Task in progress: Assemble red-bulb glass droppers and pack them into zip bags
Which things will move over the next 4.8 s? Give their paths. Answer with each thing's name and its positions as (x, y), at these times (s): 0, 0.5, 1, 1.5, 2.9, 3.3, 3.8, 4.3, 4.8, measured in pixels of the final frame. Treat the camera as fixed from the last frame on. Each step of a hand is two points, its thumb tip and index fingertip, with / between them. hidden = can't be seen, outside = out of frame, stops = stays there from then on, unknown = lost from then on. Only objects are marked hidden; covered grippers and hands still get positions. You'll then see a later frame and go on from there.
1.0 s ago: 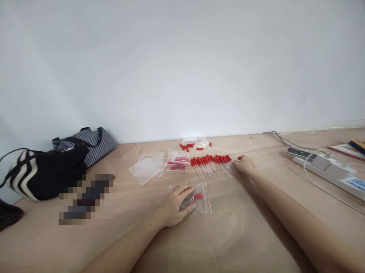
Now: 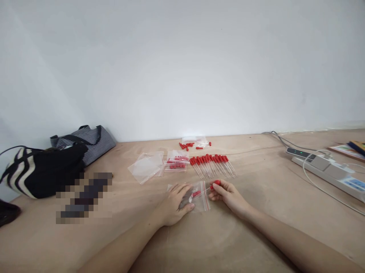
red-bulb glass dropper: (208, 189) (200, 195) hidden hidden hidden hidden hidden hidden hidden
red-bulb glass dropper: hidden (231, 165) (231, 165) (232, 165) (205, 195) (196, 201) (192, 200) hidden hidden
red-bulb glass dropper: hidden hidden hidden hidden hidden hidden (229, 165) (231, 164) (221, 183)
left hand: (192, 205)/(193, 187) (192, 204)/(192, 183) (192, 205)/(191, 184) (192, 205)/(192, 185) (187, 211)/(189, 187) stops
right hand: (212, 184)/(212, 185) (205, 195)/(205, 194) (230, 165)/(232, 163) (230, 166)/(233, 164) (207, 198)/(209, 196) (207, 203)/(203, 196) (199, 199)/(197, 197) (224, 165)/(227, 161) (219, 177)/(221, 164)

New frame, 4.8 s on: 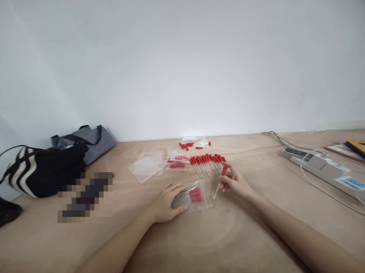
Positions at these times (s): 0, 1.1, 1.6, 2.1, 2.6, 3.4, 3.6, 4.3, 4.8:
red-bulb glass dropper: (220, 182) (201, 193) (192, 188) hidden hidden hidden hidden hidden hidden
red-bulb glass dropper: hidden hidden (227, 165) (227, 165) (223, 161) (218, 186) (214, 189) (201, 199) (192, 203)
right hand: (219, 176)/(221, 164) (206, 194)/(208, 190) (199, 192)/(199, 192) (217, 169)/(216, 169) (218, 159)/(223, 163) (215, 181)/(221, 176) (213, 182)/(217, 179) (204, 202)/(208, 197) (200, 205)/(201, 202)

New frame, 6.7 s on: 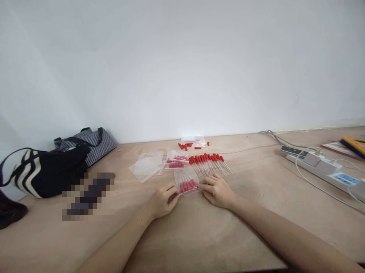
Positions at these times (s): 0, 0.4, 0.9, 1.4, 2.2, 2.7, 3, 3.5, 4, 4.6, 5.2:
clear zip bag: (186, 181) (185, 179) (185, 179) (185, 179) (184, 179) (183, 180) (183, 182) (180, 190) (154, 165) (155, 161) (155, 161)
clear zip bag: hidden hidden hidden hidden hidden hidden hidden hidden hidden (142, 165) (133, 198)
left hand: (177, 195)/(179, 198) (180, 191)/(183, 191) (176, 189)/(176, 192) (178, 189)/(177, 191) (186, 188)/(190, 189) (177, 190)/(181, 190) (177, 193)/(169, 198) (182, 188)/(172, 178) (152, 168)/(147, 165) (150, 159)/(146, 158) (135, 185)/(136, 182)
right hand: (203, 190)/(198, 189) (197, 185)/(198, 186) (201, 186)/(201, 189) (199, 186)/(198, 188) (194, 187)/(192, 189) (198, 186)/(195, 188) (196, 187)/(197, 190) (194, 195)/(194, 200) (200, 205)/(196, 207) (201, 203)/(198, 203) (201, 203)/(197, 203)

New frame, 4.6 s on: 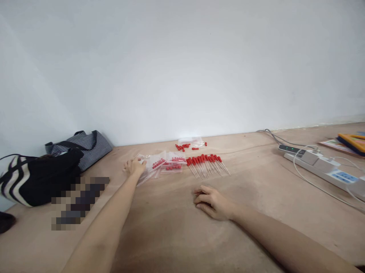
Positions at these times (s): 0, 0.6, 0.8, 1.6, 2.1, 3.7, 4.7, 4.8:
clear zip bag: (139, 168) (129, 204) (140, 225) (181, 199) (181, 198) (181, 195) hidden hidden
left hand: (147, 162)/(143, 161) (131, 190)/(132, 187) (142, 205)/(142, 194) (179, 208)/(181, 195) (192, 211)/(193, 185) (187, 201)/(189, 185) unknown
right hand: (199, 207)/(196, 207) (199, 207)/(195, 207) (199, 208)/(195, 207) (203, 191)/(201, 192) (202, 202)/(196, 199) (203, 224)/(187, 198) (220, 161)/(222, 159) (222, 161)/(226, 156)

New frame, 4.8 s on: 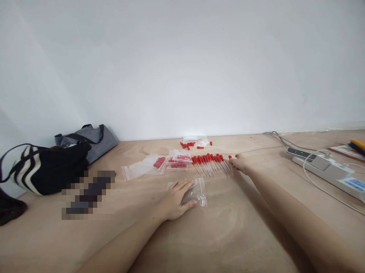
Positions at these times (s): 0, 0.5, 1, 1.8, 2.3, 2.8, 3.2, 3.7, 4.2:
red-bulb glass dropper: (233, 164) (216, 180) (196, 195) (192, 196) (192, 196) (192, 196) (192, 196) hidden hidden
red-bulb glass dropper: hidden hidden (225, 163) (225, 163) (224, 171) (222, 180) (207, 191) (197, 196) hidden
right hand: (227, 161)/(231, 156) (217, 174)/(218, 168) (200, 195)/(202, 192) (214, 175)/(213, 175) unknown

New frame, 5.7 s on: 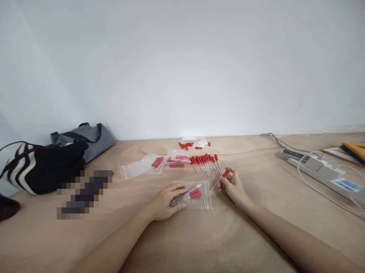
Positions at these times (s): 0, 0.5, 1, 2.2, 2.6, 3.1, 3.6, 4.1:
red-bulb glass dropper: (220, 181) (199, 195) (190, 201) hidden hidden hidden hidden hidden
red-bulb glass dropper: (218, 163) (218, 163) (218, 163) (222, 160) (218, 176) (201, 185) (189, 187) hidden
left hand: (184, 206)/(188, 192) (184, 206)/(188, 192) (184, 207)/(188, 190) (184, 204)/(189, 191) (184, 203)/(190, 191) (184, 203)/(190, 189) (183, 204)/(187, 184) (182, 197)/(188, 185)
right hand: (219, 177)/(225, 169) (208, 195)/(207, 194) (197, 208)/(202, 200) (216, 150)/(216, 150) (222, 171)/(225, 169) (207, 180)/(211, 178) (194, 181)/(198, 181) (212, 167)/(211, 168)

